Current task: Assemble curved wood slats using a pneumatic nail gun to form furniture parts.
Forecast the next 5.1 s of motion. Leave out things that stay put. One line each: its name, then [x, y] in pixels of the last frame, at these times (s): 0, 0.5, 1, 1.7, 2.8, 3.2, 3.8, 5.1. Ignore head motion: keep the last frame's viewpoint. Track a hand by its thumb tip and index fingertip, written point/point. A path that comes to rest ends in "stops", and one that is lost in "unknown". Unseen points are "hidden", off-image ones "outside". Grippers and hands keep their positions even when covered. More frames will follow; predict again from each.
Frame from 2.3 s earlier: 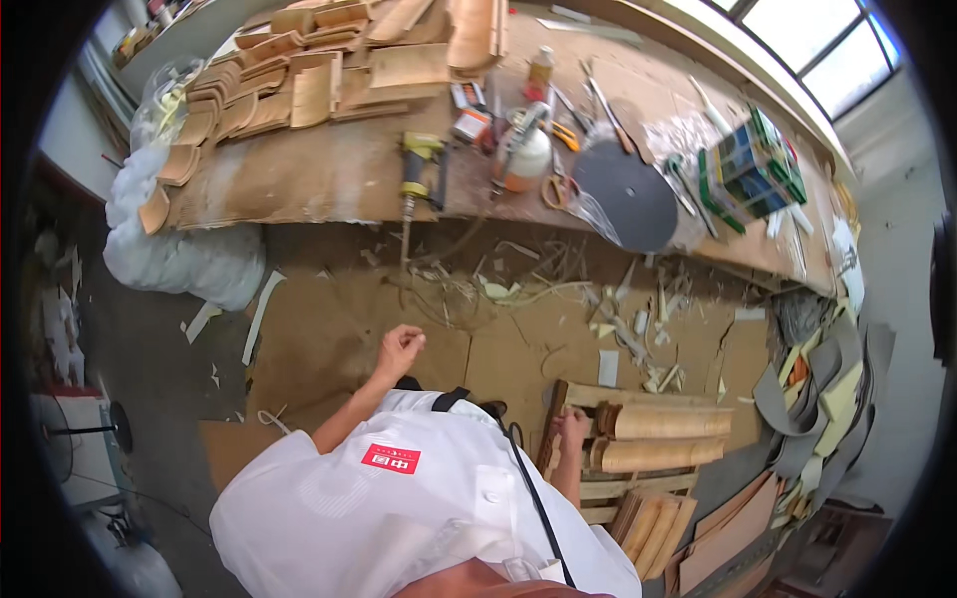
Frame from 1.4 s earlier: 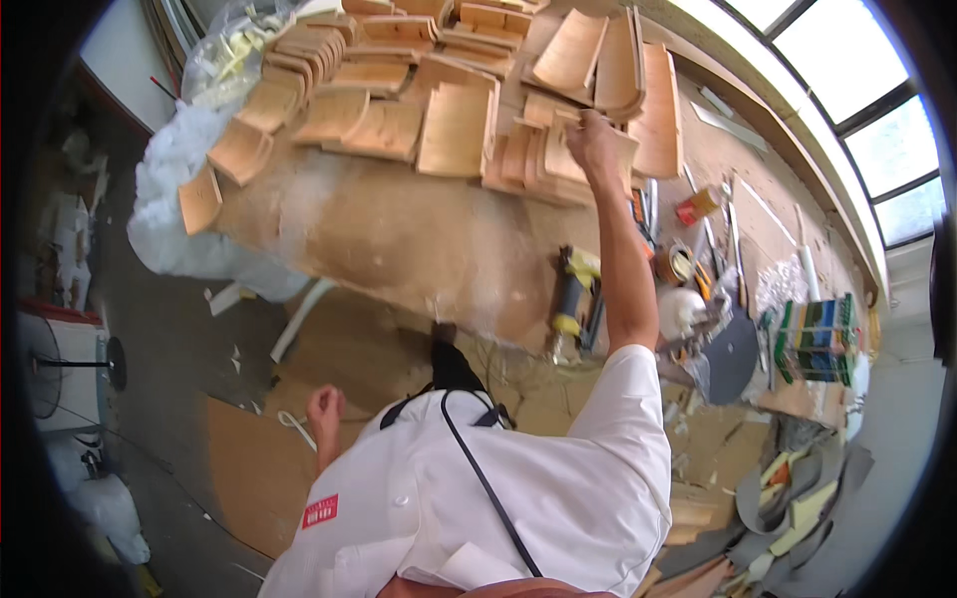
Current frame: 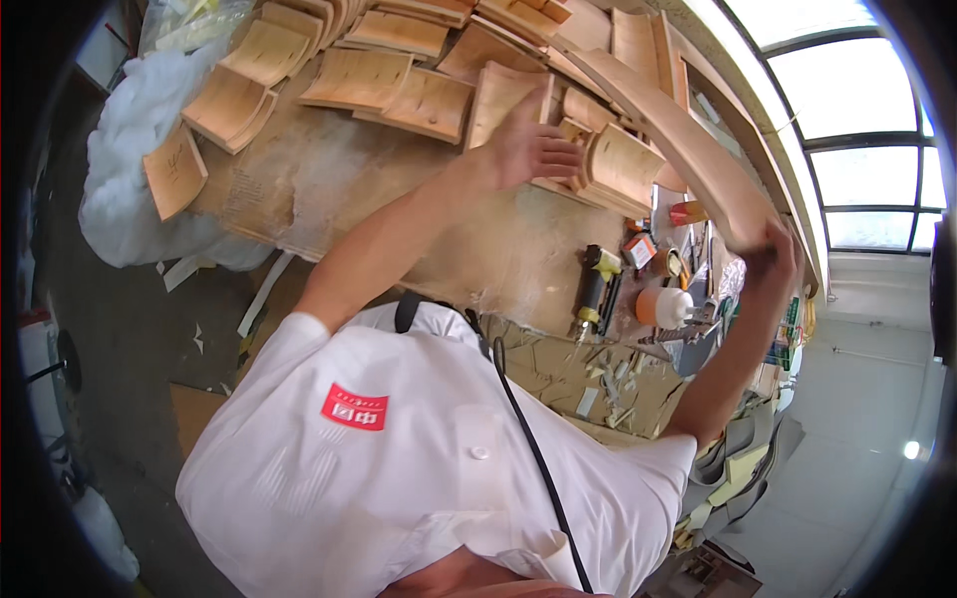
long curved wood slat: [680, 142] [458, 242] [361, 211] [358, 213] [358, 221] [354, 225] [352, 225] [342, 218]
short curved wood slat with small specks: [356, 79] [356, 79] [356, 79] [411, 81] [522, 274] [529, 274] [531, 283] [535, 280]
left hand: [545, 88]/[564, 139] [462, 271]/[469, 269] [376, 230]/[379, 228] [362, 237]/[364, 236] [477, 230]/[475, 203] [492, 235]/[486, 223] [490, 247]/[486, 229] [500, 250]/[500, 229]
right hand: [778, 227]/[769, 218] [641, 316]/[640, 303] [421, 106]/[437, 111] [452, 106]/[458, 99] [563, 292]/[562, 288] [545, 295]/[539, 297] [518, 301]/[509, 301] [504, 285]/[493, 296]

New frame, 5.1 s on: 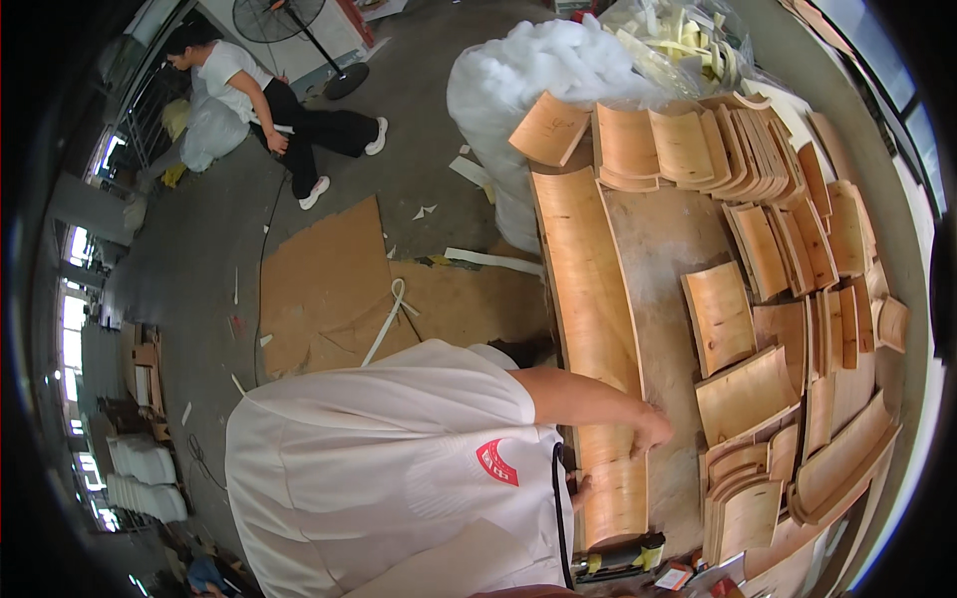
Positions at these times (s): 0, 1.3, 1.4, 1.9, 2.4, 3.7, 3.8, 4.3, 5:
long curved wood slat: [592, 306] [597, 329] [594, 325] [591, 325] [589, 325] [599, 327] stops
short curved wood slat with small specks: [613, 501] [620, 498] [619, 499] [619, 498] [622, 497] [618, 498] [619, 498] [618, 501] [613, 520]
right hand: [597, 477]/[582, 472] [582, 468]/[578, 460] [581, 468]/[576, 461] [583, 469]/[578, 463] [583, 472]/[578, 466] [566, 461]/[559, 462] [565, 460]/[558, 462] [571, 457]/[563, 457] [577, 551]/[581, 552]

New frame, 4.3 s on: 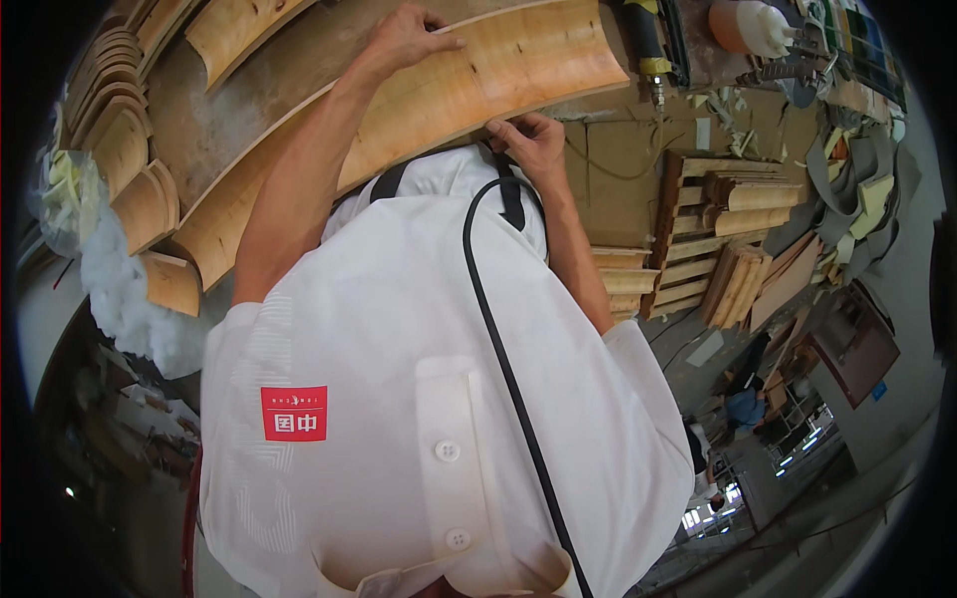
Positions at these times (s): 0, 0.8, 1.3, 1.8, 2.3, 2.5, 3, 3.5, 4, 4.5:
short curved wood slat with small specks: [543, 55] [579, 56] [597, 16] outside outside stops
short curved wood slat with dark knot: [244, 30] [244, 30] [244, 30] [244, 30] [238, 12] [235, 16] [238, 32] outside outside [570, 40]
left hand: [463, 46]/[446, 38] [458, 40]/[444, 35] [464, 41]/[457, 34] [469, 35]/[462, 29] [492, 21]/[486, 26] [483, 26]/[480, 30] [481, 24]/[475, 21] [467, 39]/[455, 29] [460, 41]/[454, 35] [451, 51]/[448, 38]
right hand: [492, 124]/[497, 131] [637, 93]/[639, 85] outside outside outside/[336, 2] outside/[325, 6] outside outside [588, 42]/[580, 30] [637, 79]/[625, 71]

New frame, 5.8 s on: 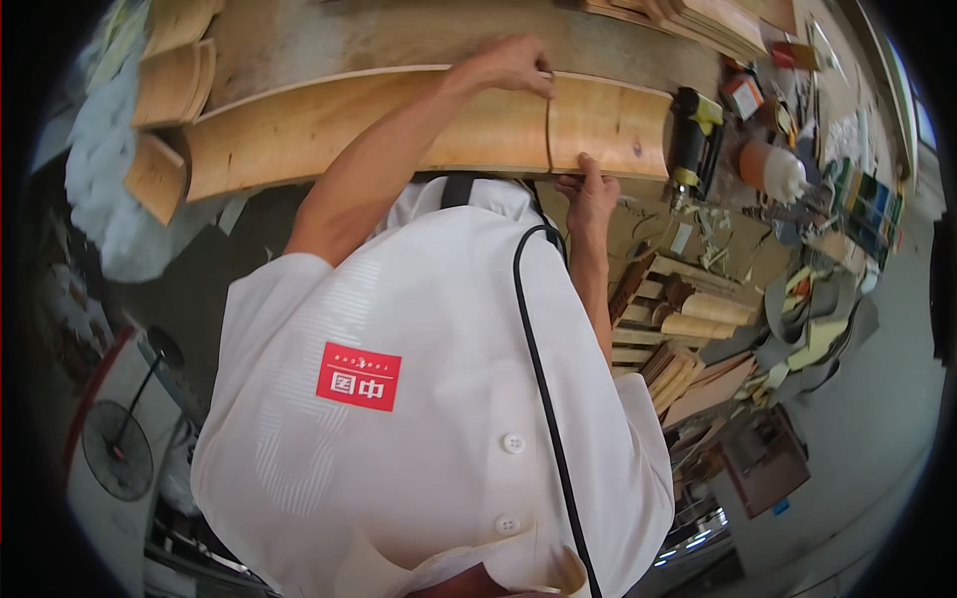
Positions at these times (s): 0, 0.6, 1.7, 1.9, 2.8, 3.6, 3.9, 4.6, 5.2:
short curved wood slat with dark knot: [609, 129] [607, 135] [606, 135] [603, 136] [712, 95] outside stops
short pale curved wood slat: outside outside outside outside outside outside outside [667, 118] [608, 132]
left hand: [550, 97]/[544, 76] [543, 99]/[538, 77] [544, 94]/[535, 76] [541, 94]/[533, 75] [547, 104]/[541, 81] [561, 81]/[567, 66] [559, 86]/[549, 85] [544, 96]/[545, 77] [545, 92]/[533, 72]
right hand: [586, 153]/[580, 160] [577, 159]/[566, 163] [578, 162]/[566, 167] [563, 171]/[550, 177] [691, 126]/[680, 124] outside/[429, 17] outside [690, 168]/[680, 160] [630, 167]/[619, 166]

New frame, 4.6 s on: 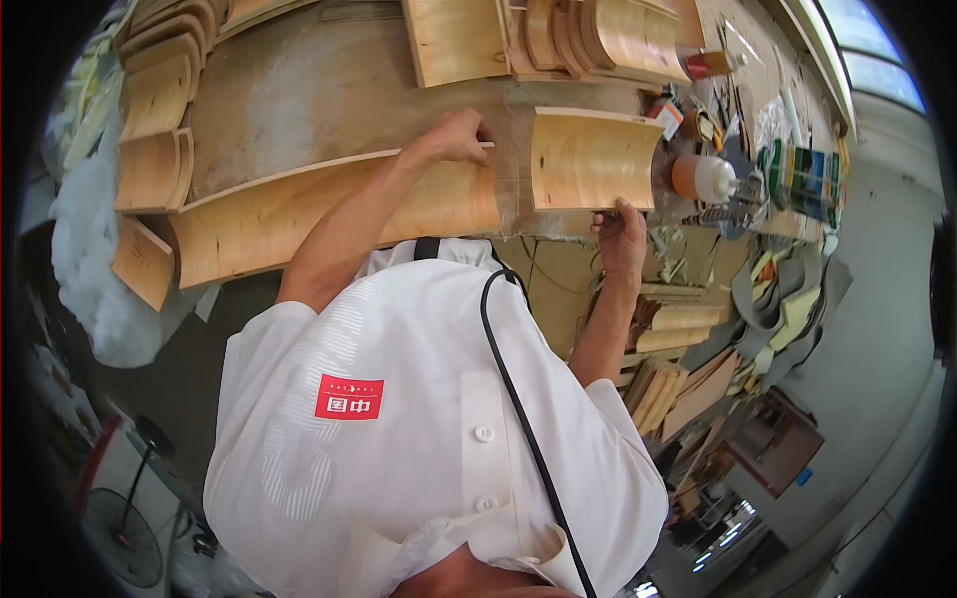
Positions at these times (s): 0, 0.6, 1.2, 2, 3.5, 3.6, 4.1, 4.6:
short pale curved wood slat: [594, 160] [543, 182] [542, 184] [543, 186] [542, 183] [543, 182] [586, 168] [650, 42]
right hand: [623, 198]/[613, 192] [571, 209]/[561, 210] [571, 211]/[560, 213] [535, 212]/[519, 226] [493, 231]/[493, 227] [500, 229]/[495, 226] [558, 200]/[554, 197] [525, 98]/[518, 106]

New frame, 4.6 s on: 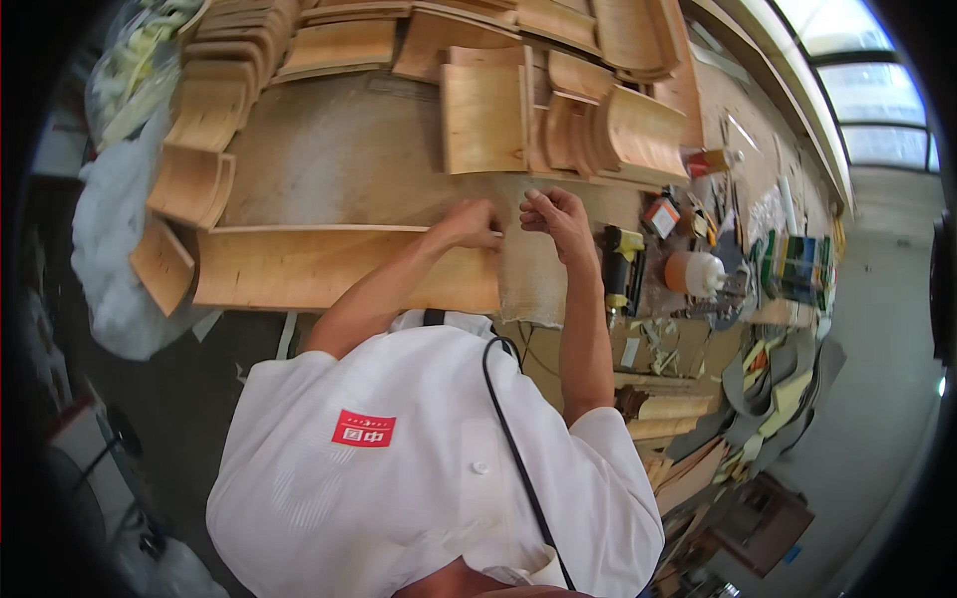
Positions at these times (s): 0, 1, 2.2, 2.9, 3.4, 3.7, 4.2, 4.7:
short smooth curved wood slat: [339, 46] [336, 48] [606, 245] [574, 280] [551, 274] [537, 261] [552, 273] [546, 281]
left hand: [499, 252]/[495, 236] [509, 251]/[510, 237] [505, 239]/[499, 230] [518, 200]/[507, 216] [543, 230]/[532, 224] [513, 227]/[504, 235] [503, 265]/[496, 258] [489, 249]/[485, 223]
right hand: [534, 192]/[528, 198] [389, 52]/[394, 59] [644, 312]/[642, 303] [646, 270]/[646, 271] [590, 235]/[599, 227] [567, 300]/[561, 315] [548, 295]/[540, 298] [532, 302]/[518, 309]

